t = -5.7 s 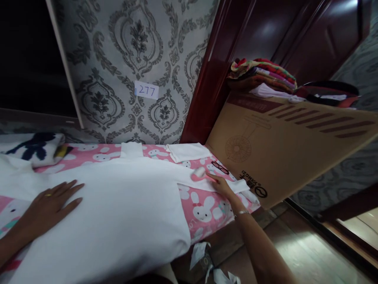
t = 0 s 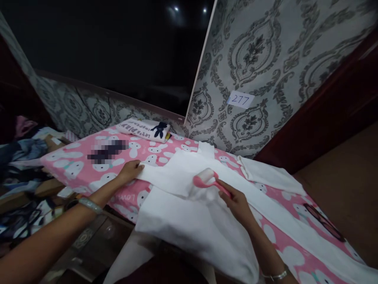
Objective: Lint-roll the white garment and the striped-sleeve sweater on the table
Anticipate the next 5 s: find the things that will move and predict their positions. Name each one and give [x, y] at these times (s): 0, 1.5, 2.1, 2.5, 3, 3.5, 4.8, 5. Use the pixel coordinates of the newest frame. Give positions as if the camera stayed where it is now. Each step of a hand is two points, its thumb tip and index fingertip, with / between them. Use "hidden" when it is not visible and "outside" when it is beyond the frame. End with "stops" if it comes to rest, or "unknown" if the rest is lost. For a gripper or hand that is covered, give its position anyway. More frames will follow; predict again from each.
pink lint roller: hidden [127, 166] [207, 182] [192, 183] [214, 172] [206, 176] [174, 146] [176, 152]
white turtleneck top: [195, 209] [196, 197] [197, 204] [196, 201] [193, 199] [195, 197] [188, 194] [188, 194]
left hand: [146, 166]/[142, 169] [71, 174]/[70, 170] [157, 184]/[159, 173] [157, 189]/[158, 172] [173, 178]/[179, 175] [136, 158]/[138, 149] [138, 169]/[138, 164] [139, 169]/[138, 164]

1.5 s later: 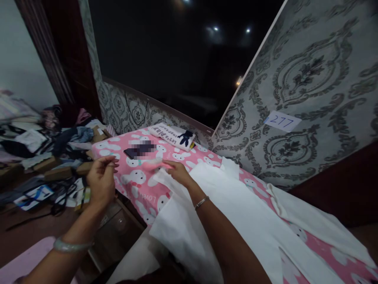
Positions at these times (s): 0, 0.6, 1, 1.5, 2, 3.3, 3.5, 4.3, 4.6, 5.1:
pink lint roller: [156, 166] [231, 203] [215, 200] [240, 194] [231, 196] [199, 155] [201, 162] [211, 202] [208, 217] [205, 208]
white turtleneck top: [219, 217] [217, 225] [217, 221] [214, 218] [220, 218] [215, 212] [215, 212] [215, 212] [220, 220] [213, 223]
left hand: [116, 163]/[116, 160] [177, 190]/[180, 179] [177, 195]/[181, 178] [194, 188]/[201, 186] [164, 160]/[166, 152] [163, 170]/[163, 166] [164, 170]/[164, 166] [155, 197]/[153, 201] [161, 228]/[160, 223] [158, 227]/[162, 230]
right hand: [169, 170]/[164, 160] [244, 212]/[237, 199] [228, 212]/[222, 198] [247, 209]/[247, 200] [237, 209]/[235, 196] [201, 159]/[199, 152] unknown

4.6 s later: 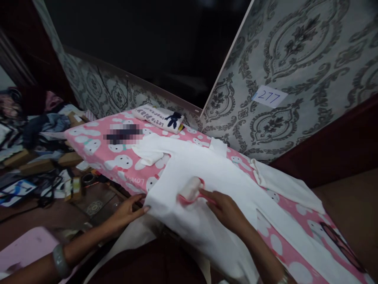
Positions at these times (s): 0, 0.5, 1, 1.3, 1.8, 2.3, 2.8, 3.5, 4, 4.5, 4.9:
pink lint roller: [194, 192] [191, 185] [161, 170] [190, 183] [234, 202] [233, 192] [245, 182] [234, 171] [212, 147] [207, 153] [202, 144]
white turtleneck top: [204, 193] [198, 197] [198, 198] [195, 192] [198, 189] stops
left hand: [149, 208]/[149, 204] [146, 207]/[151, 209] [143, 222]/[147, 229] [149, 211]/[152, 210] [181, 184]/[185, 174] [179, 182]/[182, 170] [177, 183]/[182, 170] stops
right hand: [207, 201]/[197, 189] [202, 191]/[196, 180] [175, 181]/[167, 171] [201, 193]/[196, 179] [247, 220]/[241, 201] [242, 211]/[238, 193] [254, 193]/[251, 180] [243, 182]/[239, 170] [216, 156]/[215, 147] [213, 161]/[211, 152] [208, 153]/[207, 145]

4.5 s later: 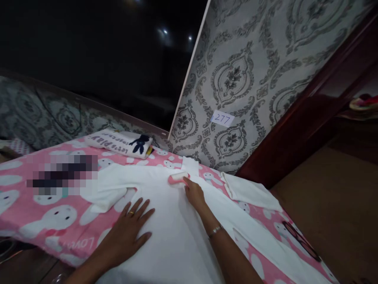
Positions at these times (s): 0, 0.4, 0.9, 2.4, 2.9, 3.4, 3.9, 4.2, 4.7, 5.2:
pink lint roller: [180, 179] [174, 170] [160, 168] [223, 213] [223, 189] [250, 223] [270, 219] [262, 219] [265, 222] [265, 222]
white turtleneck top: [174, 225] [174, 225] [174, 225] [174, 225] [174, 225] [174, 225] [174, 225] [174, 225] [174, 225] [180, 210]
left hand: [147, 231]/[155, 210] [147, 231]/[155, 210] [147, 231]/[155, 211] [147, 226]/[151, 206] [147, 225]/[152, 205] [148, 223]/[153, 204] [147, 224]/[152, 207] [170, 194]/[170, 188] [170, 167]/[172, 164] [170, 166]/[172, 164]
right hand: [186, 187]/[184, 177] [180, 178]/[179, 170] [165, 177]/[164, 167] [237, 228]/[229, 210] [232, 201]/[228, 189] [270, 245]/[259, 224] [282, 235]/[279, 217] [262, 222]/[260, 211] [202, 167]/[202, 166] [194, 157]/[194, 158]

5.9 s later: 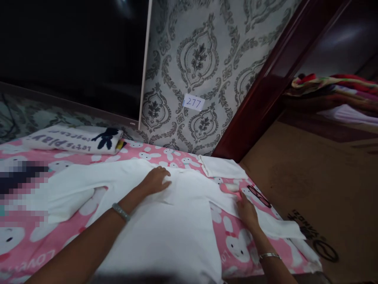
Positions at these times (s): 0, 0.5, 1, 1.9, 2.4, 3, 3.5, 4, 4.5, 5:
pink lint roller: [234, 190] [239, 190] [188, 180] [189, 213] [192, 176] [180, 171] [192, 199] [161, 174] [181, 222] [183, 204]
white turtleneck top: [165, 221] [163, 228] [157, 228] stops
left hand: [169, 185]/[169, 179] [168, 195]/[171, 198] [152, 199]/[155, 193] [159, 174]/[158, 169] [167, 207]/[172, 196] [158, 194]/[163, 192] [152, 193]/[155, 193] [135, 181]/[140, 177] [146, 188]/[154, 177] [146, 192]/[157, 186]
right hand: [239, 199]/[240, 191] [245, 198]/[247, 190] [193, 193]/[194, 179] [199, 230]/[195, 212] [197, 191]/[198, 178] [185, 181]/[184, 170] [203, 209]/[196, 194] [165, 184]/[164, 171] [193, 239]/[185, 217] [192, 222]/[186, 204]

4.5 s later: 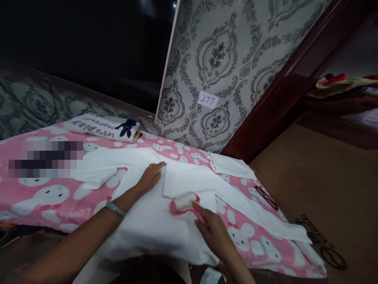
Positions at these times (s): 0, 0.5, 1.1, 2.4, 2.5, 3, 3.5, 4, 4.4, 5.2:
pink lint roller: [188, 205] [190, 191] [175, 162] [199, 205] [197, 200] [183, 195] [177, 168] [162, 154] [193, 203] [200, 199]
left hand: [158, 173]/[166, 165] [158, 177]/[168, 173] [150, 168]/[157, 161] [157, 175]/[166, 174] [157, 174]/[166, 173] [155, 174]/[163, 169] [134, 162]/[138, 154] [133, 160]/[135, 152] [153, 166]/[158, 160] [159, 176]/[166, 173]
right hand: [198, 220]/[191, 201] [197, 207]/[193, 191] [179, 172]/[180, 161] [210, 221]/[202, 202] [208, 214]/[201, 197] [190, 214]/[186, 195] [185, 178]/[180, 166] [170, 162]/[164, 154] [205, 218]/[198, 201] [209, 210]/[203, 194]

